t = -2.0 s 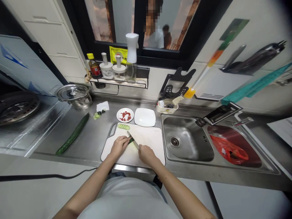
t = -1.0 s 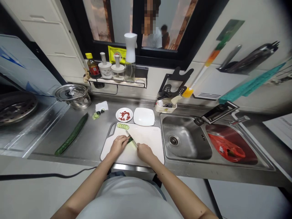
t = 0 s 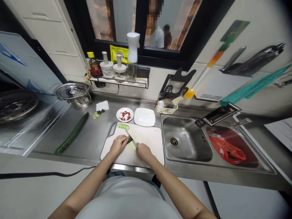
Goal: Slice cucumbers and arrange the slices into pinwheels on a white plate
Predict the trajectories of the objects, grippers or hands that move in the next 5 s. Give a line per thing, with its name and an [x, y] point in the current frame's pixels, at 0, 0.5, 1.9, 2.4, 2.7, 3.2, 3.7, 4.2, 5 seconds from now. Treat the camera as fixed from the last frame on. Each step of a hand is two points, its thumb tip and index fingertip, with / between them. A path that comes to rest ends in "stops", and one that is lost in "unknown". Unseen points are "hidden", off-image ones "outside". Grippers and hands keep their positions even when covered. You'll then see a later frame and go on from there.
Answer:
kitchen knife with black handle: [133, 141] [134, 142] [133, 141] [136, 145] [134, 142] [137, 146] [135, 144] stops
right hand: [139, 147]/[137, 147] [139, 148]/[137, 148] [138, 146]/[136, 146] [142, 152]/[140, 151] [140, 149]/[137, 148] [143, 153]/[141, 152] [142, 150]/[139, 149] stops

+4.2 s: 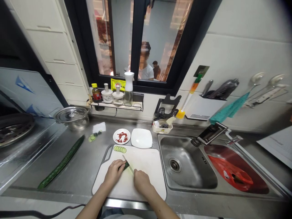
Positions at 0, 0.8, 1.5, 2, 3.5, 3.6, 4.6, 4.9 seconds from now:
kitchen knife with black handle: [130, 168] [131, 169] [133, 172] [136, 176] [145, 176] [145, 176] [150, 170] [149, 169]
thin cucumber slice: hidden hidden hidden hidden [136, 165] [135, 165] [126, 151] [126, 151]
left hand: [125, 164]/[127, 163] [124, 164]/[127, 163] [124, 164]/[126, 163] [124, 164]/[126, 162] [135, 165]/[135, 163] [133, 162]/[134, 163] [123, 151]/[124, 148] [124, 152]/[125, 150]
right hand: [139, 176]/[135, 174] [140, 177]/[136, 176] [141, 180]/[138, 178] [144, 184]/[141, 182] [152, 183]/[147, 174] [152, 184]/[147, 175] [157, 182]/[154, 173] [155, 179]/[152, 170]

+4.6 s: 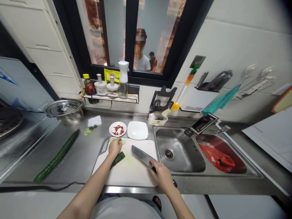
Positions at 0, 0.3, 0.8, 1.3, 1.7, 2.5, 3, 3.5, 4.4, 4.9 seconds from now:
kitchen knife with black handle: [146, 159] [145, 158] [143, 158] [143, 154] [141, 153] [129, 156] [128, 156] [129, 159] [128, 157] [124, 152]
left hand: [120, 143]/[121, 140] [120, 144]/[122, 142] [119, 143]/[121, 141] [112, 150]/[113, 148] [114, 153]/[115, 152] [121, 155]/[123, 153] stops
right hand: [152, 169]/[149, 161] [151, 167]/[148, 159] [149, 167]/[147, 159] [149, 163]/[147, 159] [145, 160]/[144, 161] [133, 161]/[133, 163] [133, 161]/[132, 163] [135, 165]/[134, 166] [133, 162]/[131, 163] [129, 158]/[127, 157]

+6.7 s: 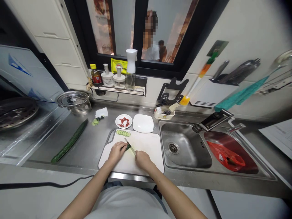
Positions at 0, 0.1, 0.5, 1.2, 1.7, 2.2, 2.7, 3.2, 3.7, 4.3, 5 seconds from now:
right hand: [138, 156]/[136, 155] [138, 155]/[136, 155] [138, 155]/[136, 155] [141, 159]/[138, 158] [140, 157]/[137, 157] [139, 155]/[136, 155] [140, 156]/[137, 156] [141, 158]/[138, 157] [138, 154]/[136, 154] [142, 161]/[140, 160] [139, 156]/[137, 155]

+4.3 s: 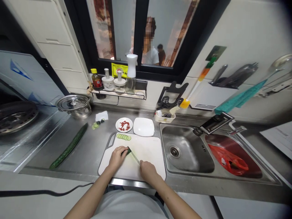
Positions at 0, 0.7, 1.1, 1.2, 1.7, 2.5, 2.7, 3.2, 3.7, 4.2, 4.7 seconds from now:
kitchen knife with black handle: [136, 158] [134, 154] [138, 156] [139, 154] [142, 155] [149, 160] [150, 160] [148, 159] [147, 158] [146, 156] [141, 149]
thin cucumber slice: hidden hidden hidden hidden [135, 149] [132, 146] [131, 142] [130, 138] stops
left hand: [127, 150]/[129, 149] [127, 151]/[129, 149] [127, 150]/[127, 148] [126, 150]/[127, 147] [128, 146]/[129, 143] [130, 145]/[130, 145] [129, 142]/[129, 141] [128, 138]/[129, 137] [128, 137]/[129, 137] [121, 142]/[123, 141] [125, 148]/[127, 148]
right hand: [144, 167]/[141, 165] [140, 161]/[137, 160] [144, 161]/[143, 162] [145, 160]/[145, 161] [150, 161]/[148, 154] [157, 169]/[156, 161] [158, 169]/[156, 161] [157, 167]/[155, 161] [156, 167]/[154, 161] [154, 164]/[153, 160] [145, 157]/[144, 158]

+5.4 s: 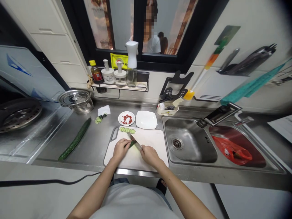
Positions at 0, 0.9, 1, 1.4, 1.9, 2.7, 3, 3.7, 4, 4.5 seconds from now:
kitchen knife with black handle: [137, 145] [139, 148] [139, 147] [137, 145] [134, 142] [134, 142] [133, 141] [135, 143] [133, 143] [138, 149]
right hand: [142, 149]/[142, 150] [147, 155]/[145, 155] [146, 154]/[145, 154] [144, 151]/[142, 151] [139, 147]/[137, 147] [139, 147]/[137, 147] [139, 147]/[136, 147] [140, 149]/[138, 149] [140, 148]/[137, 149] [145, 156]/[143, 156]

